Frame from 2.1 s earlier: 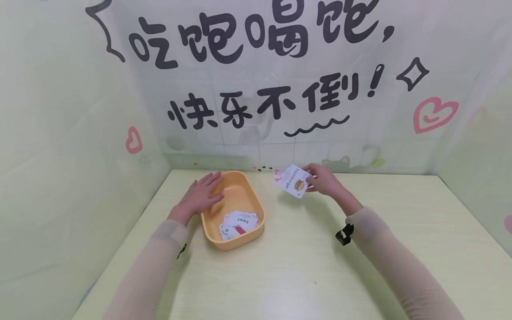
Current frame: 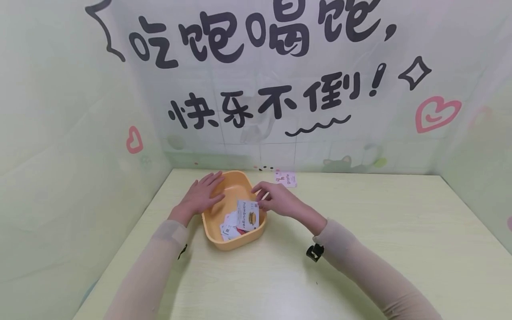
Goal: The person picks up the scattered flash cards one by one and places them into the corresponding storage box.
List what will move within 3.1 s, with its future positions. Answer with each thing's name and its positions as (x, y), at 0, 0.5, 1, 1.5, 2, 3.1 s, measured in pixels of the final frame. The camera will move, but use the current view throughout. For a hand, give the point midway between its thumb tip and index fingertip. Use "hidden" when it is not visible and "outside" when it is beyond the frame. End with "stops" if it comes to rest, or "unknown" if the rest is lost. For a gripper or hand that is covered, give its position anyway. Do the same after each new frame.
white hamburger flash card: (248, 215) (240, 225) stops
right hand: (248, 199) (259, 187) (274, 177) (281, 182) (283, 188) (284, 173)

